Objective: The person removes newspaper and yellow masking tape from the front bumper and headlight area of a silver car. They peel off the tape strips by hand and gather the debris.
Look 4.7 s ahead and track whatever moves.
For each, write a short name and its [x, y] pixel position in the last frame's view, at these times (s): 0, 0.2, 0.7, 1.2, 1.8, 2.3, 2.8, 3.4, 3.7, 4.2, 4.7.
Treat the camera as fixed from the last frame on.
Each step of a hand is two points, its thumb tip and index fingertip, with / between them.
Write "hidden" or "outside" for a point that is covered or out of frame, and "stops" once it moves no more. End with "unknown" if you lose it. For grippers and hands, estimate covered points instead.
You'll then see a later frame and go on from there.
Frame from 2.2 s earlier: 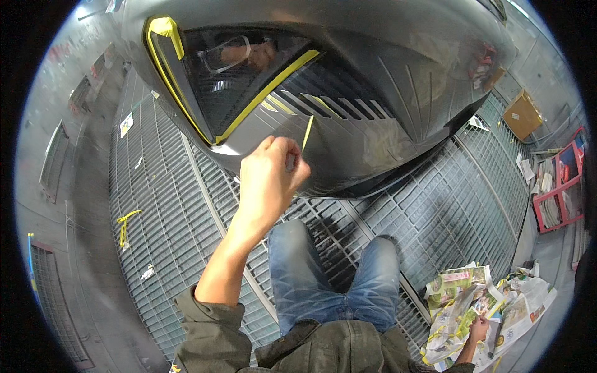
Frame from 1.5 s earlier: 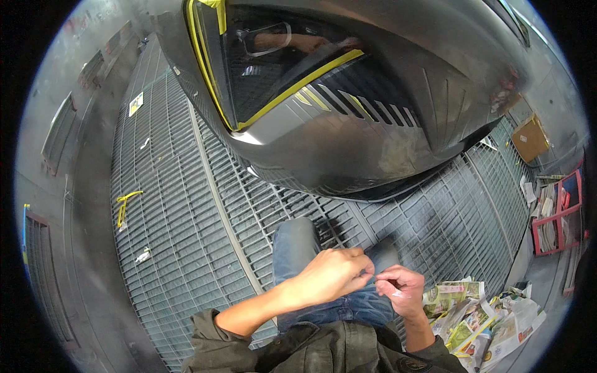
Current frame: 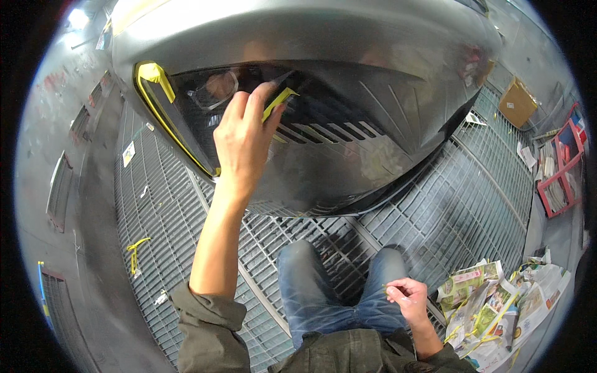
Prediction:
long yellow masking tape strip: [277, 101] [292, 94] [241, 158] [227, 198] [230, 247] [293, 305] [349, 298] [362, 291] [363, 292] [368, 288] [366, 279]
short yellow masking tape piece: [262, 138] [262, 138] [262, 138] [262, 138] [262, 138] [262, 138] [262, 138] [262, 138] [262, 138] [261, 134] [307, 201]
left hand: [275, 106]/[273, 93] [285, 100]/[287, 88] [224, 195]/[225, 188] [221, 246]/[217, 240] [246, 295]/[245, 293] [273, 306]/[262, 293] [239, 168]/[237, 162] [259, 144]/[255, 136] [255, 139]/[251, 135] [259, 135]/[252, 137] [299, 209]/[295, 203]
right hand: [388, 289]/[387, 285] [385, 291]/[384, 287] [385, 290]/[383, 287] [378, 288]/[376, 285] [235, 250]/[245, 256] [308, 317]/[302, 316] [366, 302]/[364, 304] [375, 292]/[372, 295] [376, 290]/[373, 294] [380, 287]/[378, 292] [379, 278]/[372, 277]

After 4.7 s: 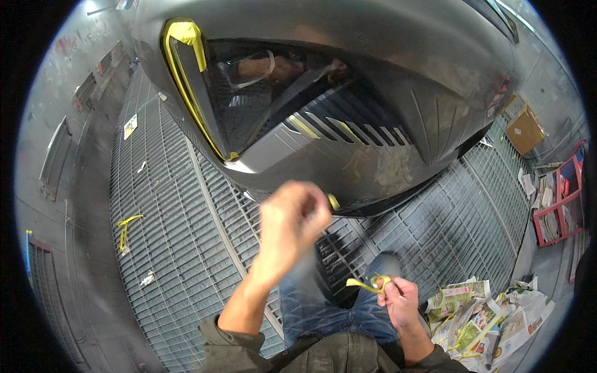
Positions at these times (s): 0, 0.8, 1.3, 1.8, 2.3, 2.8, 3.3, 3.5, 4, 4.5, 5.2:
long yellow masking tape strip: [371, 284] [368, 276] [379, 271] [373, 278] [372, 277] [372, 276] [372, 276] stops
left hand: [321, 207]/[318, 202] [365, 284]/[364, 276] [304, 177]/[301, 170] [303, 140]/[298, 133] stops
right hand: [384, 285]/[377, 282] [372, 283]/[368, 279] [394, 275]/[391, 274] [388, 280]/[387, 278] [388, 279]/[385, 277] [387, 277]/[386, 276] [389, 278]/[387, 277] stops

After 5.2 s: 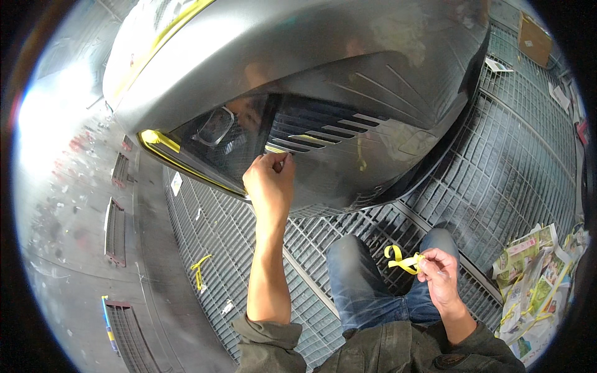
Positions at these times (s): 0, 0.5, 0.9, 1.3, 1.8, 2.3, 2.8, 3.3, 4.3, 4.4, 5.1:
long yellow masking tape strip: [405, 262] [408, 261] [403, 261] [394, 269] [400, 270] [398, 276] [405, 280] [435, 273] [441, 260] [441, 259] [439, 255]
short yellow masking tape piece: [275, 149] [274, 151] [262, 152] [262, 152] [268, 150] hidden hidden hidden hidden hidden hidden
left hand: [288, 159]/[283, 156] [278, 164]/[271, 160] [276, 204]/[272, 203] [260, 165]/[253, 161] [269, 153]/[257, 155] [387, 275]/[384, 269] [400, 277]/[394, 271] [334, 214]/[329, 210] [302, 141]/[293, 141] stops
right hand: [421, 260]/[419, 261] [424, 259]/[422, 259] [416, 263]/[413, 260] [409, 269]/[406, 265] [416, 269]/[413, 266] [405, 278]/[401, 260] [410, 278]/[408, 271] [440, 269]/[439, 265] [445, 258]/[446, 255] [445, 257]/[446, 254] [443, 252]/[444, 248]

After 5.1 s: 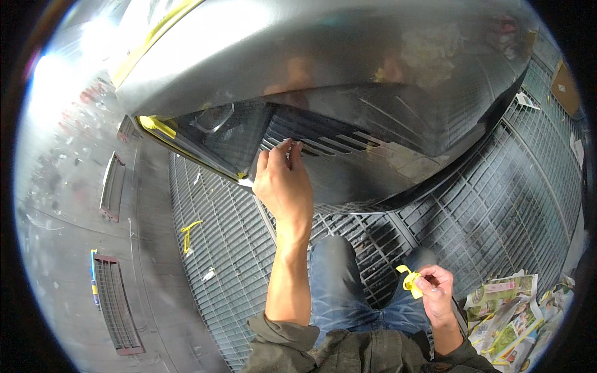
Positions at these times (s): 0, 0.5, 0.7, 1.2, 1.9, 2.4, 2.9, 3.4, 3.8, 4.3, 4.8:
long yellow masking tape strip: [411, 282] [412, 280] [410, 279] [412, 280] [410, 280] [413, 281] [412, 280] [416, 280] [415, 280] [415, 282] [371, 294]
left hand: [296, 146]/[288, 144] [297, 146]/[291, 145] [296, 144]/[291, 144] [293, 150]/[287, 147] [298, 148]/[295, 143] [289, 151]/[287, 146] [296, 148]/[291, 145] [297, 154]/[292, 151] [294, 152]/[290, 149] [310, 176]/[304, 172] [361, 297]/[360, 291]
right hand: [416, 280]/[418, 277] [418, 277]/[419, 275] [416, 277]/[417, 274] [417, 278]/[418, 275] [416, 277]/[416, 274] [418, 279]/[419, 276] [418, 277]/[419, 275] [422, 277]/[422, 275] [422, 278]/[422, 275] [421, 280]/[421, 277] [377, 302]/[381, 282]

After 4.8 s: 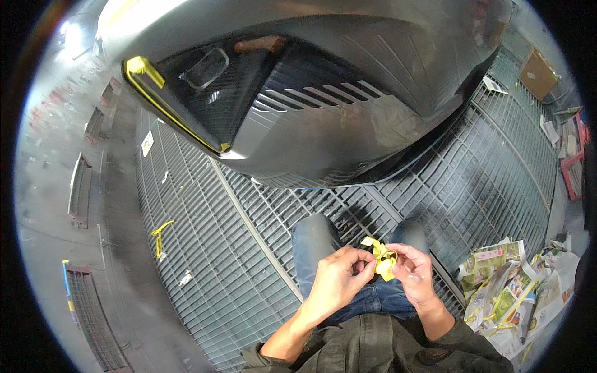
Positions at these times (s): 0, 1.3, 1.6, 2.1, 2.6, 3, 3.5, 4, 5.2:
long yellow masking tape strip: [382, 259] [378, 265] [386, 264] [393, 263] [396, 262] [395, 263] [396, 260] stops
left hand: [374, 264]/[371, 257] [184, 102]/[177, 100] [178, 89]/[174, 91] [179, 93]/[178, 94] [176, 86]/[176, 90] [176, 91]/[179, 95] [175, 86]/[176, 92] [174, 77]/[179, 82] [153, 80]/[153, 92]
right hand: [389, 267]/[389, 246] [384, 260]/[383, 257] [393, 258]/[391, 256] [399, 255]/[398, 253] [402, 254]/[401, 253] [402, 256]/[401, 255] [403, 253]/[402, 252] stops

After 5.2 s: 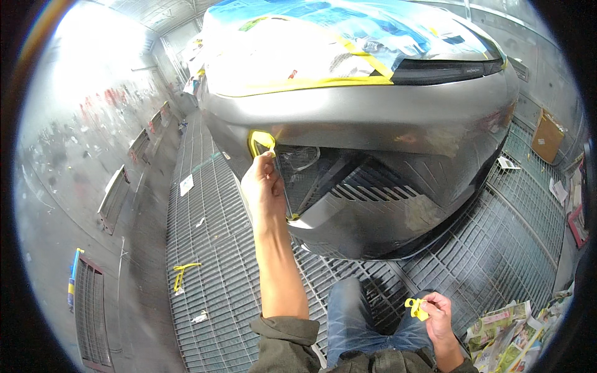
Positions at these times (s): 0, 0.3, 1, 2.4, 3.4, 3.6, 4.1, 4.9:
long yellow masking tape strip: [417, 309] [418, 308] [411, 310] [422, 289] [403, 302] [401, 302] [401, 304] [405, 304]
left hand: [268, 153]/[266, 162] [261, 156]/[259, 170] [267, 145]/[253, 145] [359, 297]/[355, 286] [263, 137]/[258, 141] [263, 136]/[256, 143] [262, 136]/[258, 140] [261, 137]/[255, 137]
right hand: [423, 304]/[421, 303] [424, 304]/[423, 302] [417, 304]/[417, 302] [424, 290]/[423, 286] [408, 302]/[408, 299] stops

